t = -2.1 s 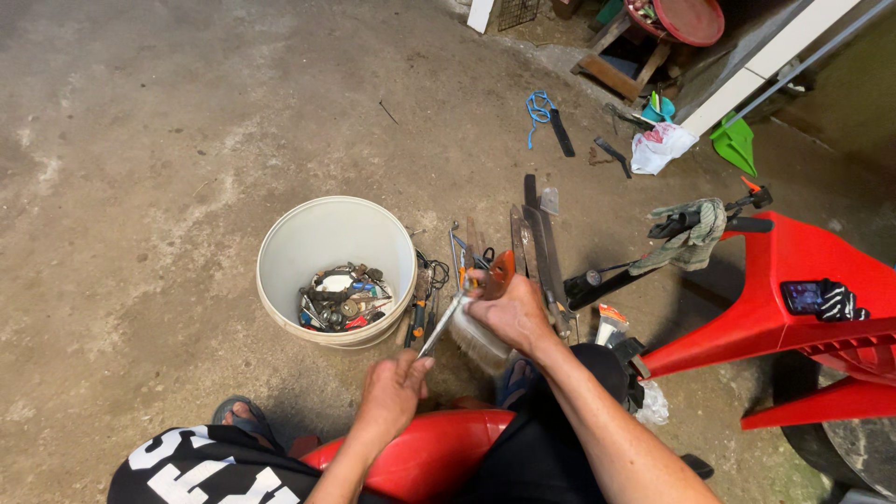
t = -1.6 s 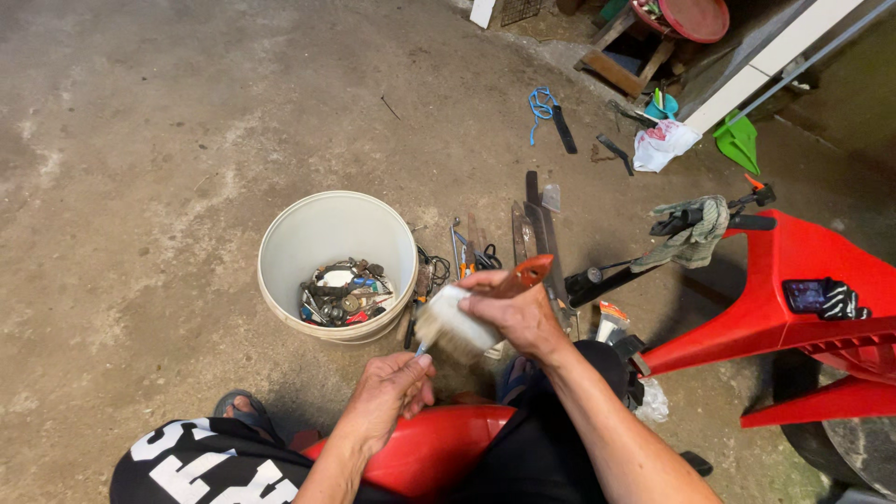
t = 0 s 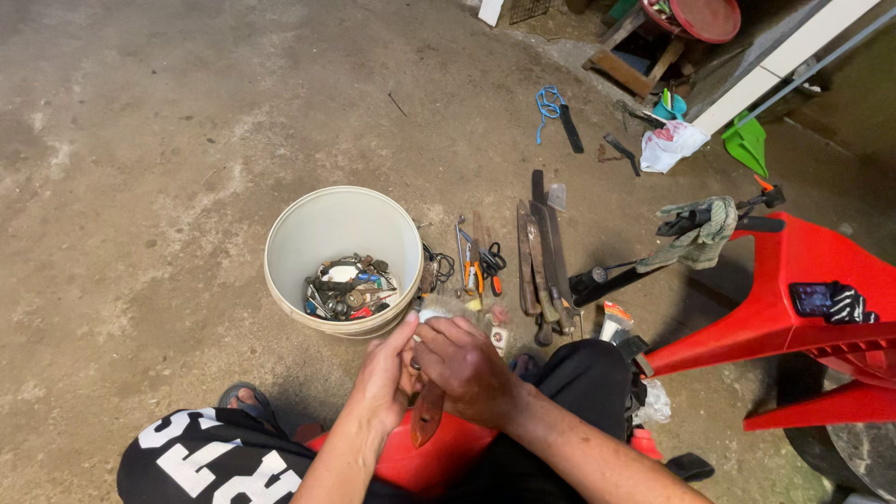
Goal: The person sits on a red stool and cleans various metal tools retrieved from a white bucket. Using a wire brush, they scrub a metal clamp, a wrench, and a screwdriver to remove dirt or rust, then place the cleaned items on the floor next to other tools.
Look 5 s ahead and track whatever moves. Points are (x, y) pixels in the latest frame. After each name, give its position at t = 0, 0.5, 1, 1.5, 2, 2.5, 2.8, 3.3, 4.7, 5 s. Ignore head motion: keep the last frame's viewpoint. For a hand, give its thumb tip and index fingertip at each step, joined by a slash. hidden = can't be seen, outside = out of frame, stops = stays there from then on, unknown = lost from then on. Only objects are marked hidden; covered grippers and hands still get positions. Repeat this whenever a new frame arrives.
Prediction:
wide paintbrush with orange-brown handle: (434, 361) (460, 355) (483, 310) (504, 296) (478, 311) (478, 311) (478, 313) (481, 306) stops
silver combination wrench: (390, 338) (384, 324) (399, 333) (413, 336) (430, 341) (422, 356) (422, 350) (429, 332) (434, 341) (438, 341)
left hand: (409, 315)/(422, 328) (397, 336)/(406, 347) (405, 349)/(413, 358) (413, 353)/(421, 365) (429, 357)/(440, 355) (403, 337)/(435, 360) (410, 343)/(427, 346) (419, 347)/(433, 350) (430, 369)/(434, 332) (426, 381)/(420, 317)
right hand: (416, 383)/(412, 353) (434, 353)/(432, 323) (468, 308)/(453, 287) (489, 281)/(490, 263) (452, 314)/(455, 310) (448, 312)/(450, 304) (449, 315)/(452, 305) (451, 307)/(453, 292) (458, 325)/(460, 308) (460, 323)/(461, 311)

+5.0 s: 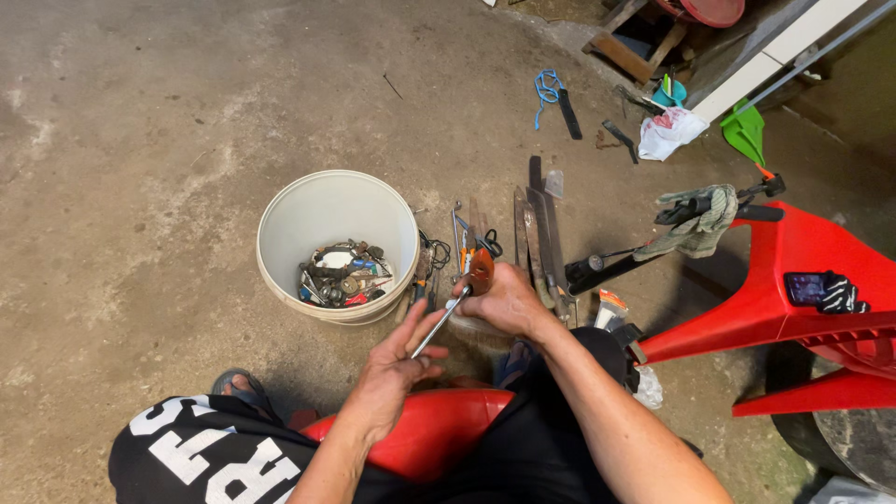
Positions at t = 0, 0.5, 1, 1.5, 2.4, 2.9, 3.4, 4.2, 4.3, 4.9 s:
wide paintbrush with orange-brown handle: (480, 284) (473, 287) (470, 291) (507, 290) (497, 274) (475, 305) (476, 293) (477, 293) (476, 293) (504, 288)
silver combination wrench: (437, 326) (428, 322) (422, 326) (409, 331) (409, 332) (424, 327) (436, 327) (443, 326) (444, 327) (410, 335)
left hand: (425, 366)/(418, 302) (402, 356)/(374, 293) (395, 359)/(376, 302) (394, 355)/(396, 321) (392, 358)/(394, 321) (407, 357)/(415, 318) (430, 348)/(446, 345) (459, 355)/(450, 375) (455, 353)/(451, 376) (422, 348)/(419, 367)
right hand: (459, 308)/(461, 296) (450, 314)/(454, 299) (448, 318)/(450, 295) (487, 287)/(487, 255) (476, 276)/(476, 261) (453, 290)/(452, 289) (455, 285)/(451, 283) (459, 282)/(456, 282) (458, 282)/(456, 281) (496, 271)/(488, 258)

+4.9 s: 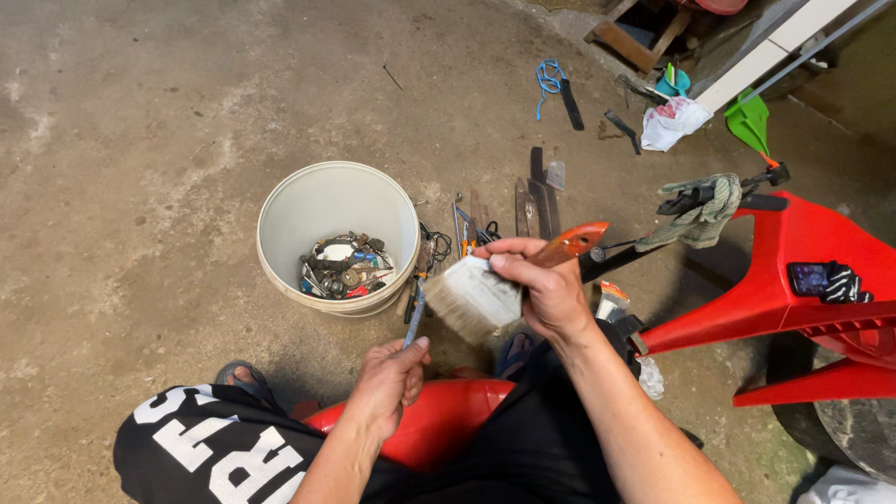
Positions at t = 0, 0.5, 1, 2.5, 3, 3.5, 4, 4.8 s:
wide paintbrush with orange-brown handle: (507, 280) (500, 285) (510, 277) (482, 287) (487, 289) (519, 274) (535, 259) (527, 263)
silver combination wrench: (413, 328) (411, 334) (418, 325) (447, 306) (448, 312) (422, 309) stops
left hand: (424, 340)/(422, 360) (425, 342)/(423, 362) (427, 343)/(426, 363) (442, 339)/(428, 347) (435, 330)/(447, 344) (421, 322)/(428, 341) stops
right hand: (499, 263)/(491, 250) (485, 273)/(478, 258) (493, 262)/(492, 251) (463, 263)/(457, 261) (476, 270)/(466, 249) (518, 247)/(514, 229) (529, 231)/(529, 220) (528, 228)/(522, 220)

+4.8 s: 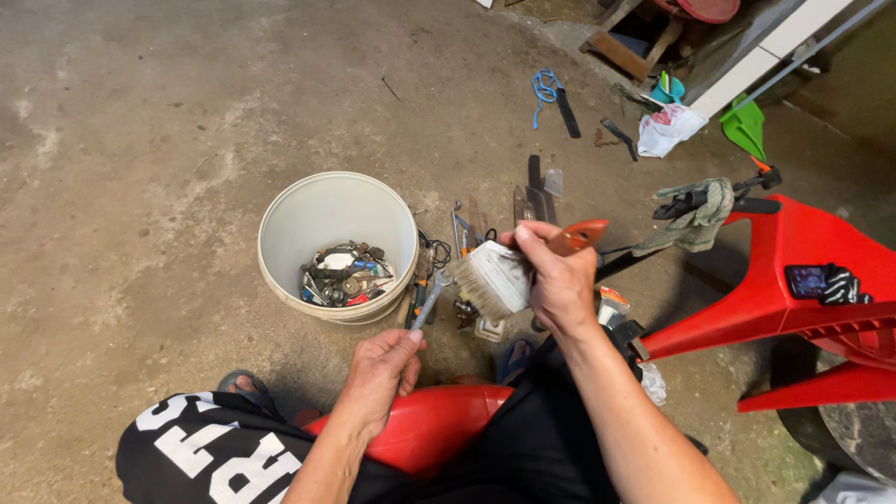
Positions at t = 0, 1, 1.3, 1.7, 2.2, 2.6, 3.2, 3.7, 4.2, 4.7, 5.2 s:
wide paintbrush with orange-brown handle: (521, 266) (455, 322) (438, 323) (476, 305) (491, 294) (515, 280) (525, 270) (504, 270) (486, 291) (514, 274) (489, 313)
silver combination wrench: (423, 315) (371, 287) (375, 267) (397, 300) (440, 316) (424, 318) (417, 318) (420, 329) (418, 346) (428, 331) (450, 327)
left hand: (416, 334)/(425, 350) (375, 302)/(394, 299) (390, 293)/(407, 289) (360, 296)/(373, 292) (428, 331)/(446, 335) (420, 329)/(431, 332) (411, 330)/(423, 333) (406, 343)/(422, 337) (431, 351)/(434, 355) (425, 344)/(434, 347) (445, 348)/(454, 343)
right hand: (521, 231)/(515, 224) (421, 328)/(418, 317) (407, 329)/(423, 328) (458, 290)/(455, 285) (470, 272)/(463, 271) (501, 253)/(498, 244) (526, 239)/(522, 225) (490, 247)/(486, 237) (491, 258)/(486, 242) (511, 238)/(509, 228) (467, 288)/(465, 286)

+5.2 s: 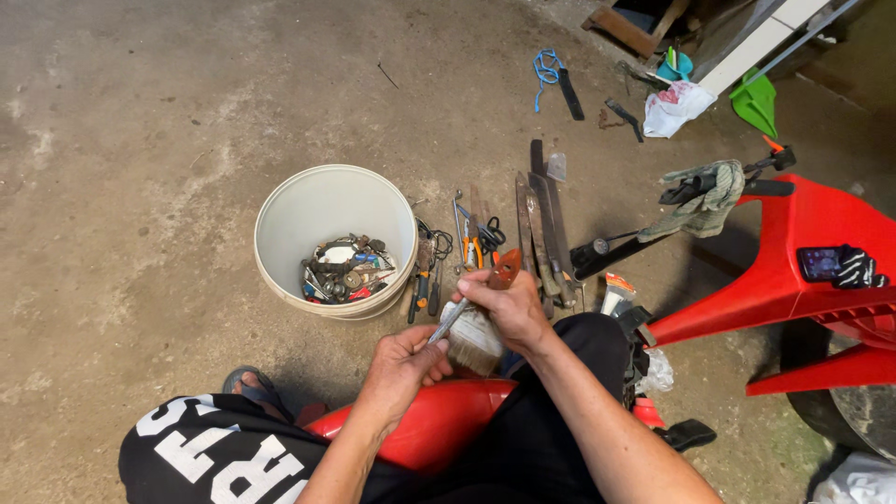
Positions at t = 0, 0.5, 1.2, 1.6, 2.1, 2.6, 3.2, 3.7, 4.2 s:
wide paintbrush with orange-brown handle: (486, 309) (499, 309) (500, 298) (483, 307) (474, 291) (492, 260) (492, 260) (499, 261) (448, 223)
silver combination wrench: (447, 325) (445, 313) (468, 266) (471, 280) (468, 265) (487, 232) (486, 233) (487, 235) (476, 222)
white plastic bucket of hardware: (336, 242) (336, 242) (332, 231) (336, 235) (326, 239) (316, 247) (311, 252) (310, 252) (328, 239)
left hand: (443, 345)/(452, 340) (412, 317)/(414, 312) (372, 275)/(363, 283) (380, 271)/(371, 285) (369, 281)/(363, 292) (355, 303)/(353, 311) (350, 306)/(349, 316) (357, 305)/(354, 314) (374, 274)/(368, 286)
right hand: (464, 285)/(461, 283) (486, 286)/(486, 282) (495, 274)/(495, 274) (476, 287)/(476, 288) (466, 275)/(469, 272) (489, 245)/(492, 243) (489, 245)/(491, 244) (493, 247)/(496, 246) (434, 216)/(439, 213)

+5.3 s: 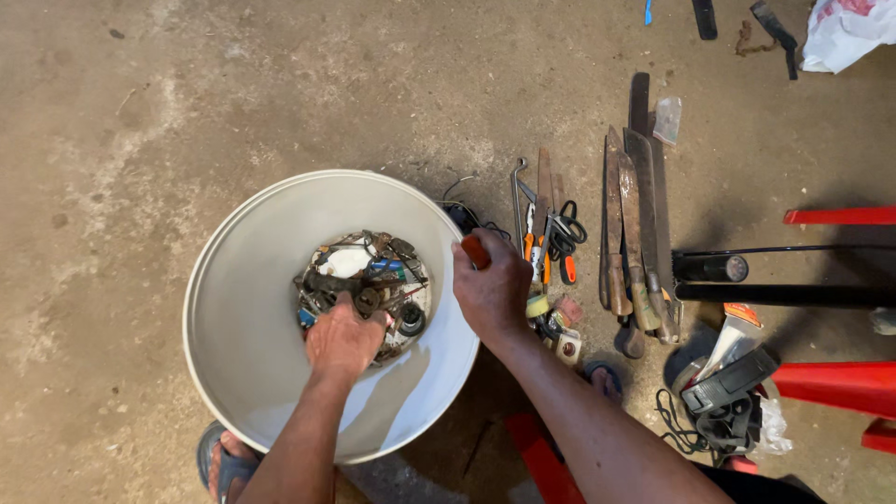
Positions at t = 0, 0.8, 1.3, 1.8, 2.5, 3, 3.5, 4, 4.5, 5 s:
wide paintbrush with orange-brown handle: (483, 266) (499, 252) (497, 255) (506, 319) outside outside outside outside outside outside
white plastic bucket of hardware: (332, 316) (330, 251) (331, 264) (351, 342) outside stops
metal bottle opener with looped ends: hidden hidden (343, 258) (396, 349) outside outside outside outside outside outside
left hand: (376, 318)/(352, 308) (381, 276)/(371, 257) (371, 272)/(370, 270) (376, 327)/(382, 311) outside outside outside outside outside outside
right hand: (457, 246)/(470, 242) (466, 237)/(475, 225) (464, 236)/(479, 225) (462, 283)/(493, 304) outside outside outside outside outside outside

